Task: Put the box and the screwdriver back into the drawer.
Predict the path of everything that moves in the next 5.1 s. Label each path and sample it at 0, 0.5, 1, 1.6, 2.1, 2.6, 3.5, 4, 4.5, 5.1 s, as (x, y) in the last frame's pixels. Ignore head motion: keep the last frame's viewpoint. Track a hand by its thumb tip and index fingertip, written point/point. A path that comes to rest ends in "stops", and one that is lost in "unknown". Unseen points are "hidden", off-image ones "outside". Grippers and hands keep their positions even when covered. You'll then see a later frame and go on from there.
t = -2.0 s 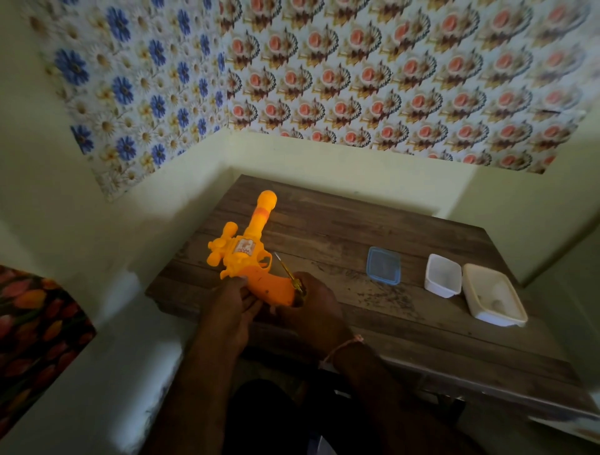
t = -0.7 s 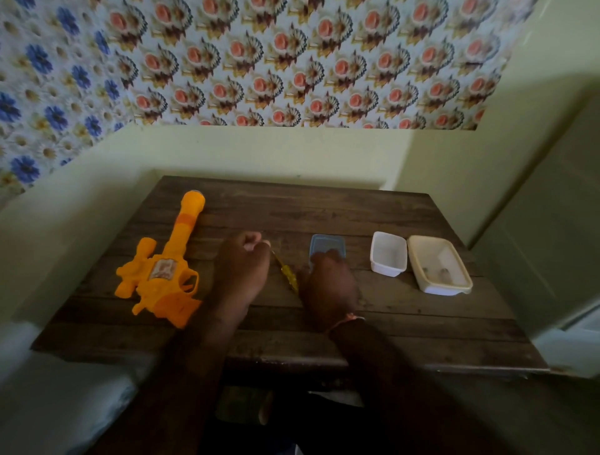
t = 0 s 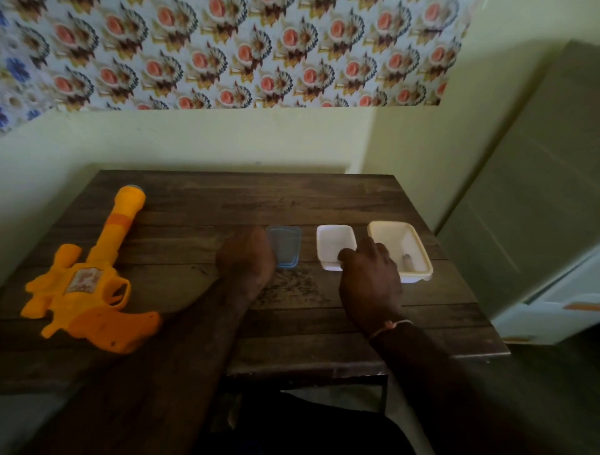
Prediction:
yellow screwdriver: (220, 293) (220, 293) (220, 293) (220, 293) (220, 293) (220, 293) (220, 293) (220, 293) (215, 265) (232, 220)
blue plastic lid: (284, 246) (266, 234) (241, 250) (268, 267) (279, 289) (267, 308) (269, 325) (280, 328) (324, 278) (319, 252)
small white plastic box: (336, 246) (328, 267) (319, 269) (298, 280) (284, 295) (267, 313) (269, 330) (280, 333) (324, 283) (319, 259)
left hand: (265, 246)/(254, 240) (242, 228)/(234, 238) (231, 253)/(217, 239) (282, 308)/(268, 277) (304, 334)/(290, 304) (235, 288)/(249, 298) (227, 287)/(259, 311) (248, 280)/(266, 320) (254, 261)/(253, 278) (247, 238)/(239, 223)
right hand: (343, 274)/(341, 255) (321, 296)/(324, 285) (330, 272)/(340, 273) (319, 256)/(295, 266) (298, 270)/(268, 280) (276, 279)/(263, 272) (292, 271)/(271, 293) (299, 276)/(278, 300) (337, 277)/(343, 287) (333, 250)/(335, 260)

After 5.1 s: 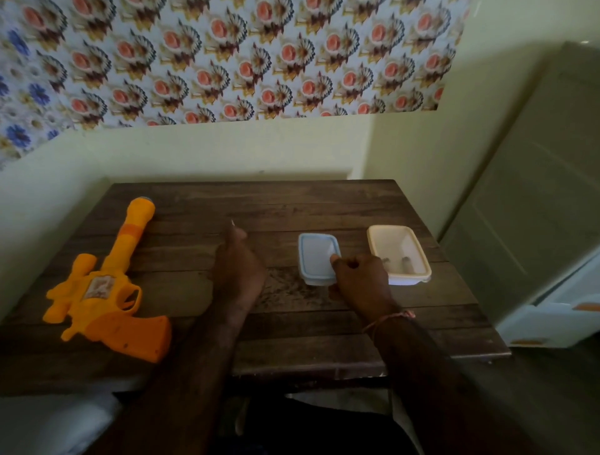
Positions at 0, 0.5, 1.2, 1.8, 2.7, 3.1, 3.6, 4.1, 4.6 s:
yellow screwdriver: (233, 227) hidden hidden hidden hidden hidden outside outside outside
blue plastic lid: (319, 256) (302, 248) (294, 266) (238, 270) (258, 24) outside outside outside outside
small white plastic box: (319, 263) (302, 251) (294, 270) (240, 274) (260, 38) outside outside outside outside
cream box with batteries: (398, 254) (398, 254) (366, 256) (294, 258) outside outside outside outside outside
left hand: (249, 244)/(241, 230) (293, 228)/(287, 241) (279, 247)/(282, 266) (215, 249)/(224, 263) outside/(239, 28) outside outside outside outside
right hand: (331, 254)/(333, 263) (322, 245)/(321, 257) (391, 262)/(387, 269) (318, 257)/(316, 264) outside outside outside outside outside

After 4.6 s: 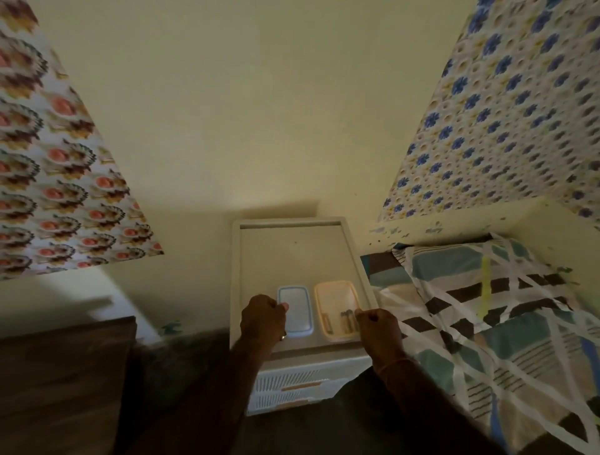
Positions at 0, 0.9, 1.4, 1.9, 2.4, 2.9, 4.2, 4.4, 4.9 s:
yellow screwdriver: (282, 336) (274, 338) (269, 337) (270, 320) stops
ribbed white drawer flap with orange handle: (305, 377) (305, 377) (305, 377) (305, 377) (305, 377) (305, 377) (320, 417) (317, 393) (316, 368)
left hand: (286, 302)/(280, 312) (266, 309)/(270, 301) (268, 308)/(271, 294) (262, 325)/(262, 315) (272, 401)/(270, 403) (281, 451)/(276, 430) outside outside/(300, 438) (305, 398)/(281, 343)
right hand: (357, 310)/(357, 314) (361, 302)/(363, 310) (356, 310)/(359, 315) (366, 320)/(367, 319) (341, 406)/(345, 409) (316, 437)/(312, 400) outside outside/(331, 452) (324, 392)/(363, 338)

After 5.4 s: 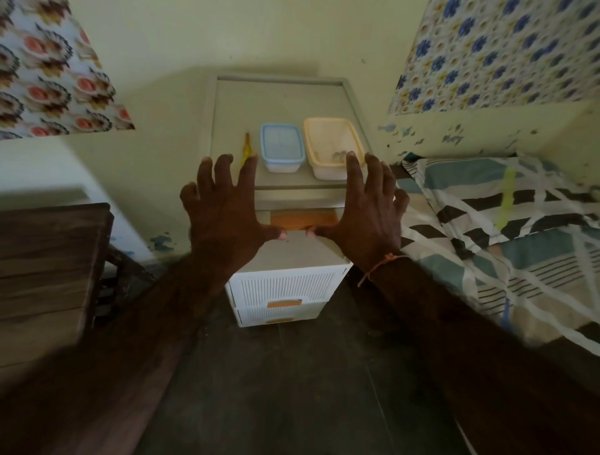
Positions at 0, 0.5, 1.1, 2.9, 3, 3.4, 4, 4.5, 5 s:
yellow screwdriver: (247, 147) (247, 147) (254, 113) (262, 248) (261, 246) (262, 247) (262, 249) hidden hidden
blue plastic lid: (282, 144) (282, 144) (282, 146) (281, 254) (281, 252) (280, 249) (279, 245) hidden hidden
small white plastic box: (282, 153) (282, 153) (281, 154) (282, 258) (281, 256) (281, 253) (280, 249) hidden hidden
cream box with batteries: (333, 147) (333, 147) (333, 147) (313, 251) (313, 251) (310, 246) (308, 242) (308, 242) hidden
ribbed white drawer flap with orange handle: (303, 218) (302, 222) (302, 222) (302, 222) (302, 222) (302, 222) (302, 222) (302, 220) (303, 242)
left hand: (283, 234)/(248, 158) (253, 159)/(232, 132) (255, 131)/(244, 140) (269, 251)/(263, 254) (267, 246)/(261, 248) unknown
right hand: (307, 228)/(354, 151) (348, 152)/(383, 132) (356, 158)/(356, 167) (322, 259)/(335, 253) (319, 262)/(333, 253) (325, 249)/(328, 249) (322, 262)/(322, 257) (321, 230)/(311, 213) (305, 277)/(307, 275)

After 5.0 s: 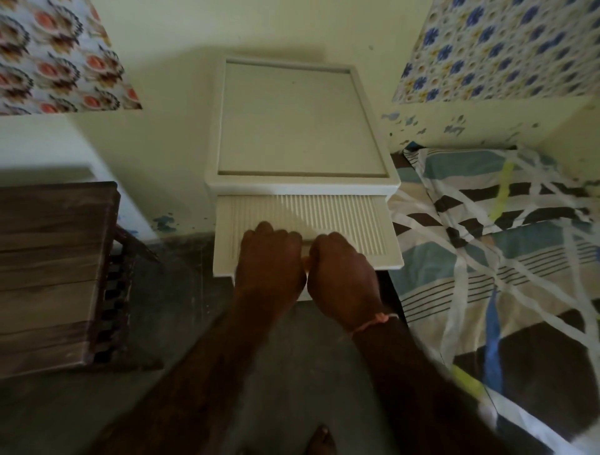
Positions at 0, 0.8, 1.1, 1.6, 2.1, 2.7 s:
ribbed white drawer flap with orange handle: (307, 225) (305, 252) (306, 254) (297, 236) (295, 224) (296, 223)
left hand: (298, 250)/(294, 247) (304, 318)/(296, 310) (296, 328)/(293, 316) (285, 302)/(284, 267) (276, 284)/(278, 245) (279, 289)/(278, 250)
right hand: (309, 257)/(311, 254) (306, 296)/(307, 298) (306, 302)/(305, 307) (314, 304)/(312, 268) (311, 280)/(309, 245) (315, 279)/(308, 246)

